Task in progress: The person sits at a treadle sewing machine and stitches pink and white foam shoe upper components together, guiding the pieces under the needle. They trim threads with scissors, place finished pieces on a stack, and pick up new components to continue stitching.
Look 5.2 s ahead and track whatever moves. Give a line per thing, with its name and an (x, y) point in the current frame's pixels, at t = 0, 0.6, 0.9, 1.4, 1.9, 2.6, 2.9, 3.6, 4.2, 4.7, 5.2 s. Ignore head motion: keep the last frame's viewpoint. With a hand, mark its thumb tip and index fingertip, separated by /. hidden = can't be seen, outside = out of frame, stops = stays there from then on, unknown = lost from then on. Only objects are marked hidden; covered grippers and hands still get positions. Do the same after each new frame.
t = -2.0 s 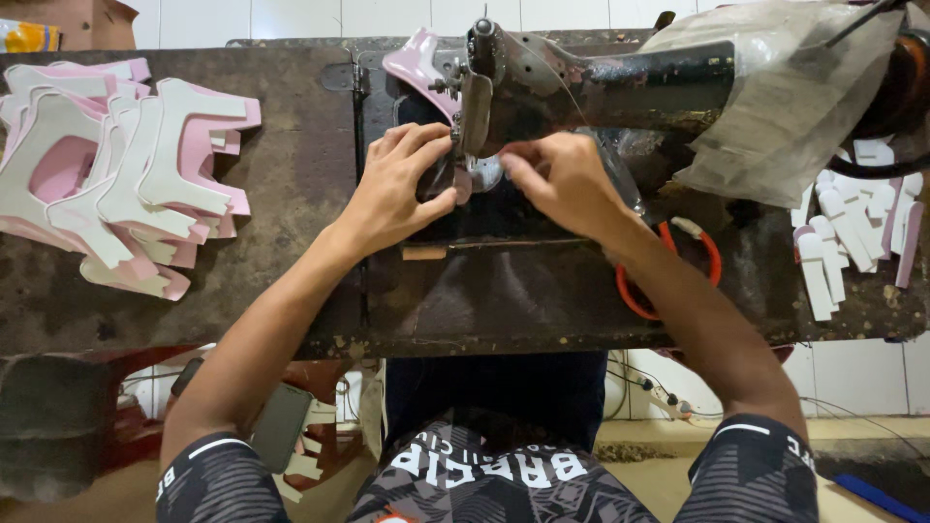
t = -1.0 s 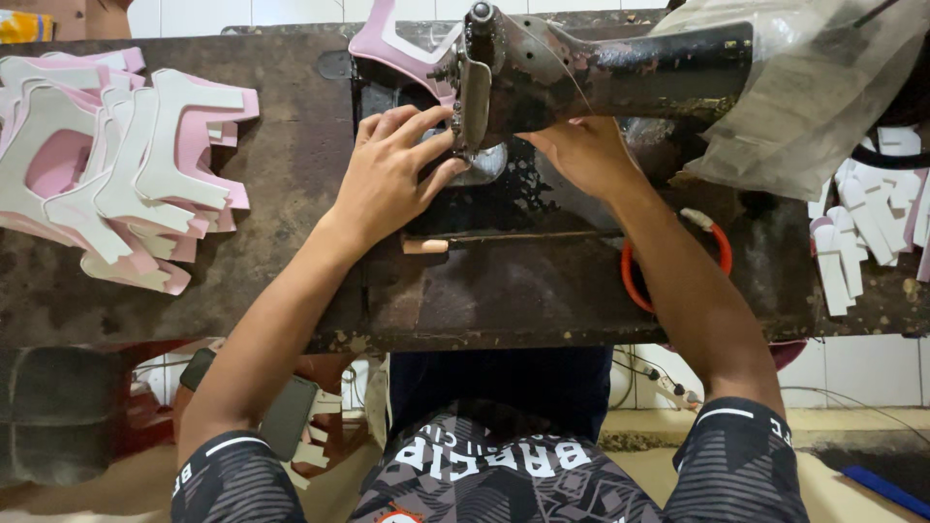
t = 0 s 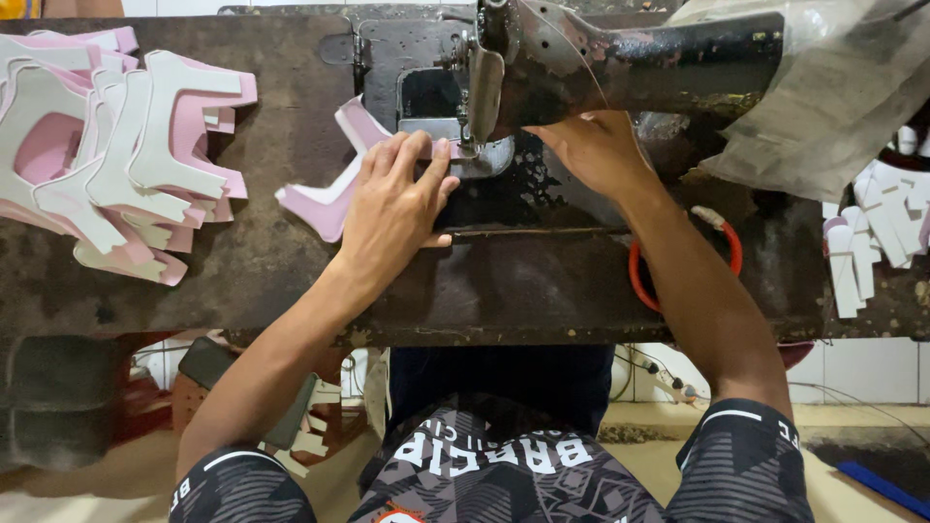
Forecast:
pink and white shoe upper with long strap: (349, 177) (373, 220) (433, 278) (494, 266) (498, 255) (504, 251) (503, 247) (504, 230) (505, 203) (505, 189) (507, 174)
left hand: (453, 189)/(442, 143) (452, 198)/(452, 160) (450, 208)/(457, 166) (479, 206)/(473, 173) (464, 232)/(468, 186) (465, 225)/(468, 178) (466, 223)/(466, 178) (470, 206)/(458, 165) (470, 178)/(441, 120) (467, 163)/(439, 118) (441, 130)/(434, 84)
right hand: (545, 110)/(546, 131) (550, 116)/(536, 115) (545, 112)/(530, 110) (544, 111)/(526, 104) (517, 170)/(505, 158) (510, 187)/(490, 165) (510, 185)/(491, 166) (511, 186)/(489, 167) (523, 172)/(517, 154) outside outside

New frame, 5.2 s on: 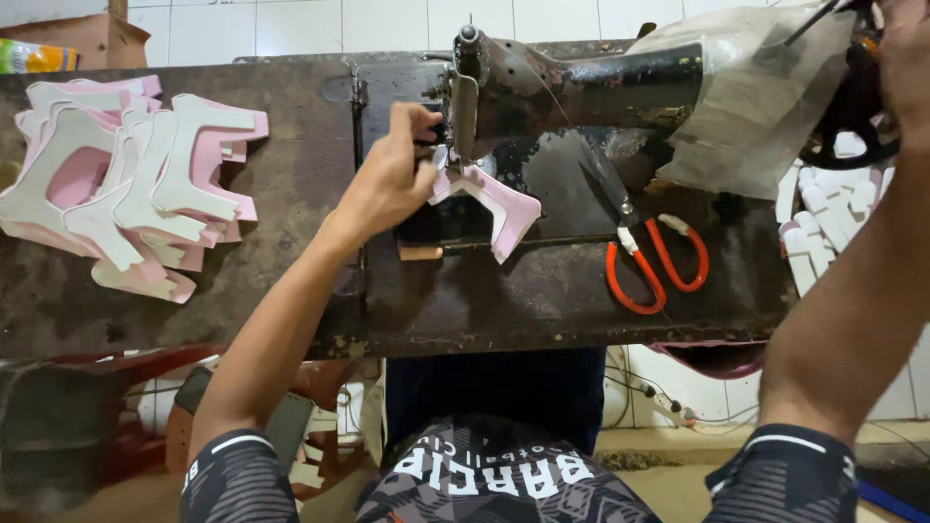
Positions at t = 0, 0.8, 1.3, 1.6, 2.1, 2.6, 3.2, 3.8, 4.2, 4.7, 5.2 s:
pink and white shoe upper with long strap: (491, 195) (497, 168) (480, 181) (472, 177) (484, 201) (463, 264) (424, 208) (403, 175) (406, 175) (408, 175) (405, 151)
short white and pink strap tab: hidden hidden hidden hidden hidden hidden hidden (491, 190) (473, 189) (465, 187) (458, 172)
left hand: (430, 158)/(423, 119) (416, 117)/(426, 109) (404, 115)/(430, 124) (401, 120)/(384, 87) (460, 229)/(430, 233) (433, 294)/(408, 294) (430, 205)/(400, 195) (456, 224)/(442, 206) (457, 229)/(449, 204) (457, 229)/(446, 208) (445, 227)/(457, 181)
right hand: (877, 3)/(881, 3) (488, 45)/(478, 7) (473, 122)/(463, 87) (483, 119)/(475, 108) (508, 162)/(499, 145) (905, 6)/outside (826, 485)/(793, 447) (511, 194)/(506, 182) (486, 183)/(493, 183) (478, 178)/(488, 181) (893, 3)/outside

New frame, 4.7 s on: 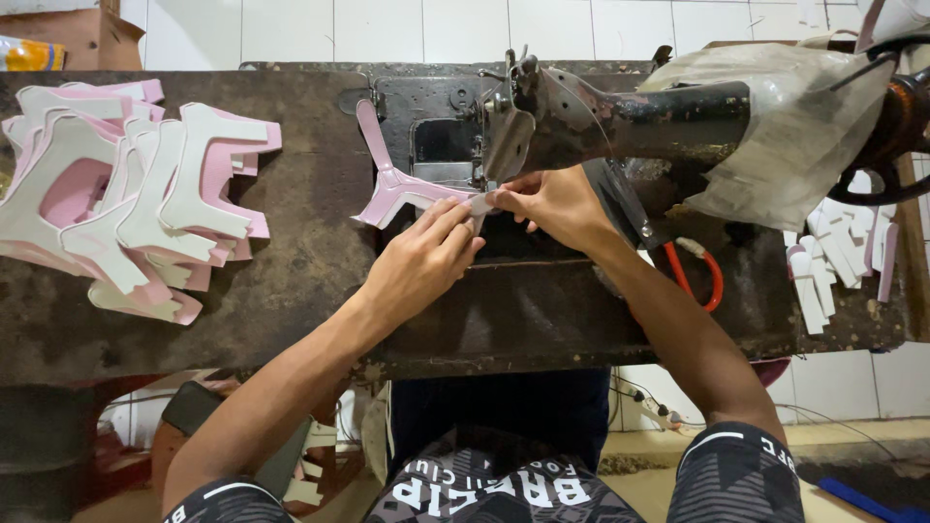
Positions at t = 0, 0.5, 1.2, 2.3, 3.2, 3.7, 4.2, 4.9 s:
pink and white shoe upper with long strap: (429, 192) (426, 167) (437, 144) (463, 213) (474, 240) (517, 215) (508, 183) (499, 187)
left hand: (476, 247)/(467, 226) (464, 244)/(477, 199) (454, 219)/(464, 199) (504, 255)/(478, 212) (464, 222)/(448, 196) (476, 237)/(462, 181) (457, 201)/(446, 187) (450, 201)/(466, 164)
right hand: (495, 195)/(502, 196) (905, 48)/(920, 36) (573, 190)/(570, 171) (534, 170)/(533, 141) (533, 160)/(529, 160) (536, 160)/(534, 159) (540, 162)/(539, 166) (529, 167)/(524, 177)

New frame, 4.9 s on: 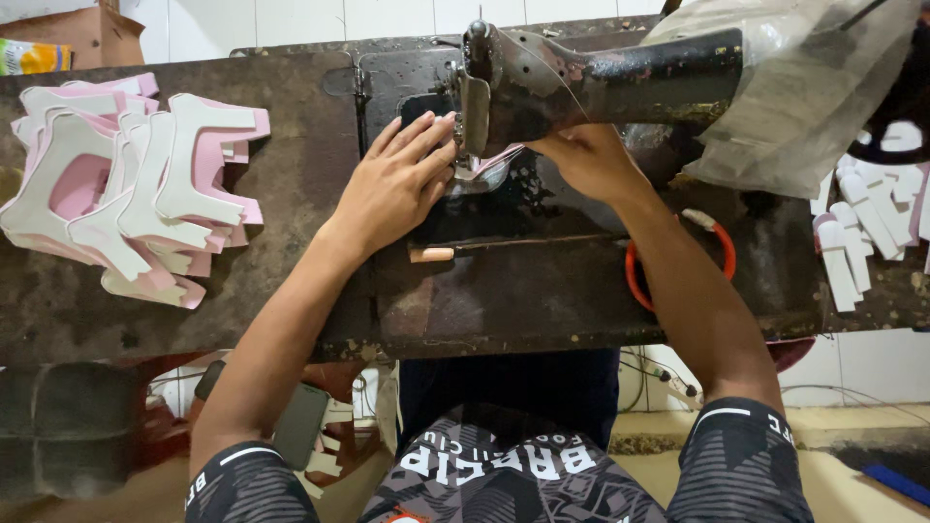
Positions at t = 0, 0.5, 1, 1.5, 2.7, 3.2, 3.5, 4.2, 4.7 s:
pink and white shoe upper with long strap: (494, 161) (493, 161) (490, 159) (490, 144) (493, 148) (492, 154) (464, 149) (413, 148) (441, 191)
left hand: (445, 178)/(459, 139) (445, 178)/(460, 138) (444, 177)/(455, 135) (458, 156)/(463, 118) (459, 158)/(466, 121) (453, 174)/(462, 137) (444, 183)/(452, 141) (461, 219)/(452, 189) (491, 214)/(470, 186)
right hand: (526, 138)/(523, 149) (524, 139)/(518, 139) (528, 129)/(522, 132) (529, 109)/(520, 109) (534, 107)/(546, 126) (532, 125)/(519, 137) (523, 142)/(536, 158) (529, 147)/(535, 157) (521, 143)/(514, 134)

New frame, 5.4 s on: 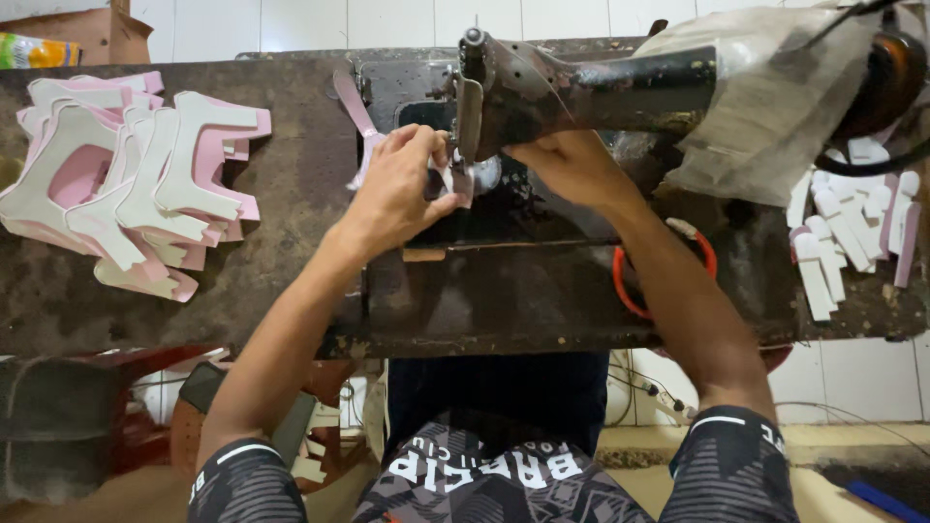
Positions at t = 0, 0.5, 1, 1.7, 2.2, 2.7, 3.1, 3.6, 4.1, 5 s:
pink and white shoe upper with long strap: (400, 157) (400, 122) (408, 106) stops
pink and white shoe upper without strap: hidden hidden hidden (464, 262) (527, 269) (485, 206) (457, 271) (467, 270) (485, 245) (506, 240)
black sewing machine handwheel: (883, 87) (900, 80) hidden hidden (906, 80) stops
left hand: (454, 201)/(438, 158) (452, 175)/(449, 108) (378, 157)/(354, 127) (426, 250)/(410, 216) (480, 265)/(502, 246) (428, 253)/(394, 209) (460, 231)/(457, 237) (473, 224)/(475, 241) (478, 240)/(480, 207) (460, 249)/(467, 229)
right hand: (516, 157)/(527, 163) (929, 54)/outside (759, 119)/(794, 90) (435, 245)/(438, 208) (512, 222)/(503, 231) (518, 222)/(512, 195) (491, 248)/(483, 228) (497, 254)/(467, 243) (491, 255)/(494, 238) (483, 209)/(486, 175)

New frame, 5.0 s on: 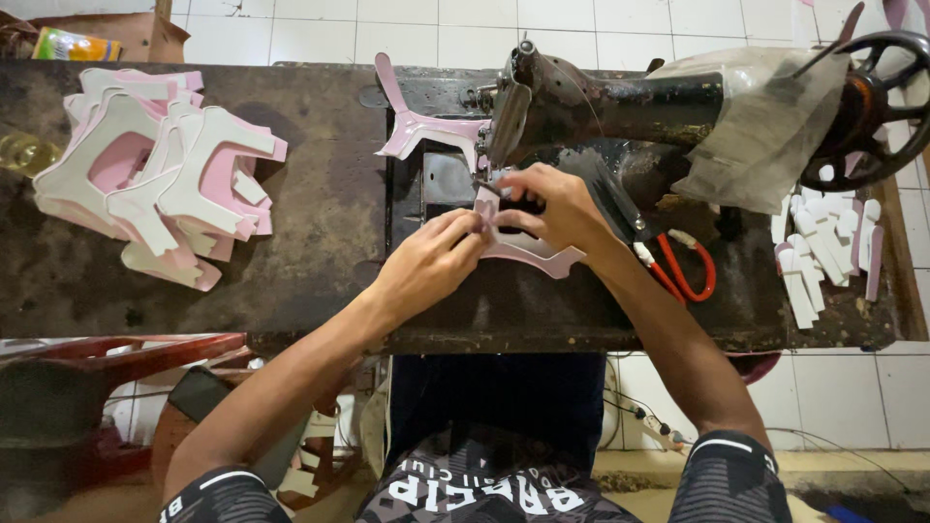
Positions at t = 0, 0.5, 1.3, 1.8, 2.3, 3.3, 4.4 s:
pink and white shoe upper with long strap: (433, 129) (433, 129) (433, 129) (433, 129) (433, 129) (428, 71) (929, 109)
pink and white shoe upper without strap: (516, 250) (520, 249) (526, 227) (526, 220) (528, 207) (522, 203) (522, 203)
red-handled scissors: (651, 240) (651, 240) (651, 240) (651, 240) (641, 243) (596, 206) (643, 248)
left hand: (475, 254)/(484, 235) (473, 254)/(480, 233) (475, 232)/(478, 217) (471, 221)/(472, 205) (472, 206)/(467, 190) (463, 52)/(474, 37) (667, 259)/(688, 247)
right hand: (496, 220)/(501, 188) (508, 200)/(510, 182) (521, 144)/(524, 110) (580, 211)/(588, 168) (644, 277)/(666, 233) (578, 225)/(609, 208) outside

